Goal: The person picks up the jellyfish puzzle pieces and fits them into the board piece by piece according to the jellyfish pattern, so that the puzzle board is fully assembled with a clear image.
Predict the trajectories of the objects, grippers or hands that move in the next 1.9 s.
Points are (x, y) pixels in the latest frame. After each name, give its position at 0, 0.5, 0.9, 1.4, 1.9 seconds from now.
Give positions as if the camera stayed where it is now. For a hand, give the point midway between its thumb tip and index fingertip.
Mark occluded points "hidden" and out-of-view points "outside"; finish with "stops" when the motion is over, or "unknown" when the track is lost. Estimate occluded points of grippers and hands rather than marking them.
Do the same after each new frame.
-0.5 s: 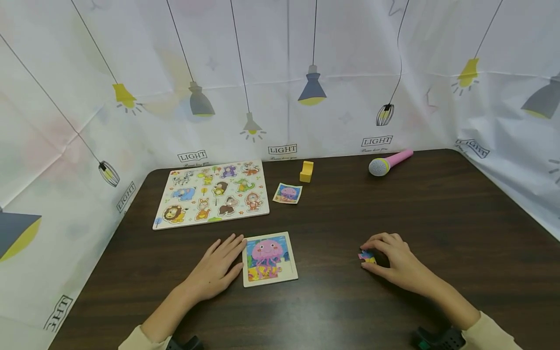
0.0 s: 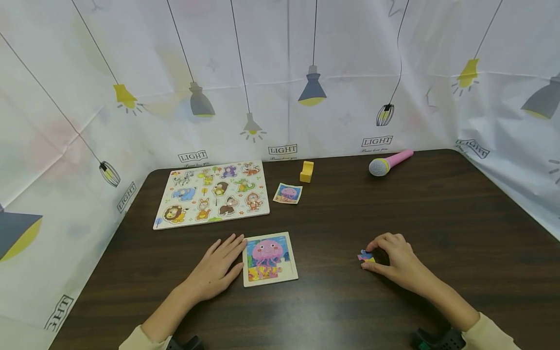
small colorful jigsaw piece: (367, 258) (366, 258) (356, 256) (327, 258) (296, 264)
right hand: (370, 257) (368, 256) (359, 249) (330, 253) (301, 257)

